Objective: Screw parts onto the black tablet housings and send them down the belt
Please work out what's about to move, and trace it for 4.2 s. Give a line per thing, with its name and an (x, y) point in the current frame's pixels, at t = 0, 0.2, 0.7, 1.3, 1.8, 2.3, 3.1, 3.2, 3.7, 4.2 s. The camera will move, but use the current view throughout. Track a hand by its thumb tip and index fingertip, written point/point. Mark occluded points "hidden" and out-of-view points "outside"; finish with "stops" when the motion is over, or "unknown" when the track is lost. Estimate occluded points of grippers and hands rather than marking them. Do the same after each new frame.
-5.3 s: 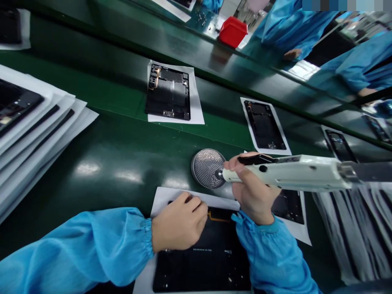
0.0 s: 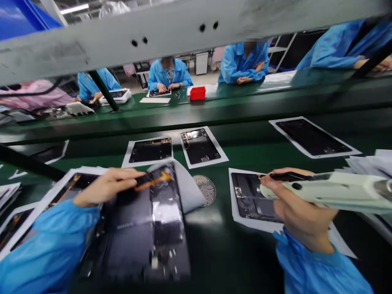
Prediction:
white electric screwdriver: (334, 191) (306, 188) (248, 181) (249, 185) (244, 186) (247, 206) (238, 207) (238, 208) (243, 182) (242, 181)
black tablet housing on white sheet: (141, 229) (182, 267) (220, 261) stops
left hand: (138, 181)/(147, 178) (183, 223)/(194, 225) (202, 225)/(207, 221) (208, 221)/(209, 228) (208, 221)/(209, 226) (215, 224)/(213, 227) (218, 234)/(214, 236) (218, 235)/(214, 237) (215, 230)/(216, 229) (215, 229)/(216, 226)
right hand: (265, 178)/(277, 174) (256, 181)/(265, 175) (219, 187)/(221, 181) (222, 191)/(223, 185) (221, 191)/(222, 183) (220, 211)/(217, 200) (215, 212)/(213, 205) (214, 213)/(212, 207) (224, 186)/(224, 180) (221, 187)/(222, 180)

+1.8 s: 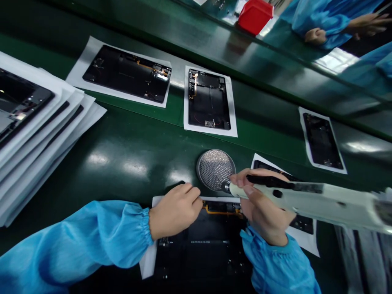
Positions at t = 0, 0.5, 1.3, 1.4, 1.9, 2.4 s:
white electric screwdriver: (315, 203) (315, 243) (290, 234) (288, 235) (324, 200) (304, 190)
left hand: (198, 201)/(195, 204) (204, 206)/(198, 205) (202, 215)/(196, 214) (202, 216)/(196, 215) (203, 213)/(202, 210) (203, 213)/(202, 207)
right hand: (248, 185)/(255, 176) (234, 211)/(241, 201) (224, 208)/(229, 203) (221, 208)/(226, 205) (257, 182)/(266, 173) (244, 176)/(252, 169)

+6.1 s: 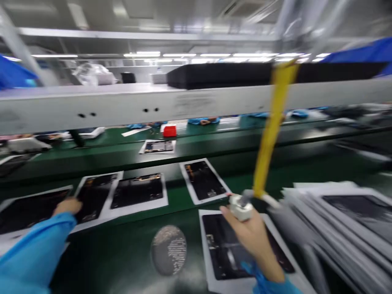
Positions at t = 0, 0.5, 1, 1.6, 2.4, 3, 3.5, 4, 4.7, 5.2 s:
white electric screwdriver: (241, 207) (250, 200) (253, 214) (202, 248) (197, 255) (206, 281) (203, 285) (203, 284) (200, 286) (197, 243)
right hand: (225, 208)/(228, 202) (233, 203)/(234, 195) (223, 212)/(229, 206) (183, 254)/(181, 244) (183, 259)/(180, 245) (182, 284)/(182, 270) (180, 288)/(179, 273) (180, 291)/(178, 275) (180, 290)/(177, 276) (180, 250)/(179, 240)

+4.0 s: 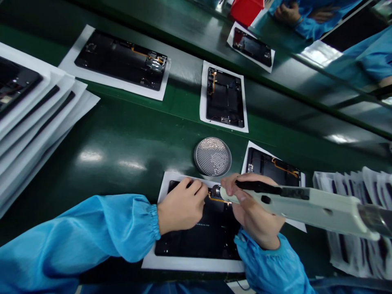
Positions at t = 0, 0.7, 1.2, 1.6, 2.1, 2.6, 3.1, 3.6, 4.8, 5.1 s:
white electric screwdriver: (301, 207) (293, 205) (301, 168) (298, 167) (313, 174) (291, 202) (285, 202) hidden (268, 193) (301, 206)
left hand: (205, 202)/(200, 198) (204, 203)/(203, 194) (204, 206)/(207, 192) (207, 208)/(208, 192) (205, 207)/(207, 191) (204, 206)/(203, 194) (204, 204)/(203, 194) (199, 198)/(197, 194) (188, 185)/(194, 188) (195, 191)/(198, 189)
right hand: (234, 191)/(242, 181) (234, 190)/(239, 181) (242, 162)/(249, 153) (240, 162)/(247, 154) (246, 165)/(254, 156) (230, 188)/(236, 178) (224, 190)/(230, 182) unknown

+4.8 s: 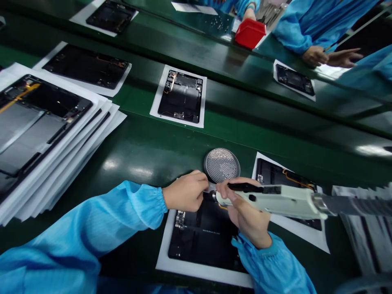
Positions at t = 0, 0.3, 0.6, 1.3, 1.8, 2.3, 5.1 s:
white electric screwdriver: (276, 200) (303, 211) (308, 212) (316, 216) (314, 213) (313, 212) hidden
left hand: (200, 192)/(204, 195) (205, 198)/(209, 197) (211, 199)/(207, 199) stops
right hand: (229, 194)/(234, 184) (244, 197)/(251, 188) (247, 198)/(253, 187) stops

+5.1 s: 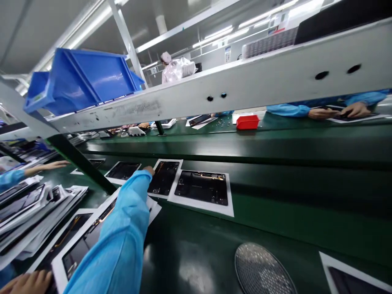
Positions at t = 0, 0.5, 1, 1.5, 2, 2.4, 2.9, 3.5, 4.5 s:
black tablet housing on white sheet: hidden (158, 168) outside outside outside stops

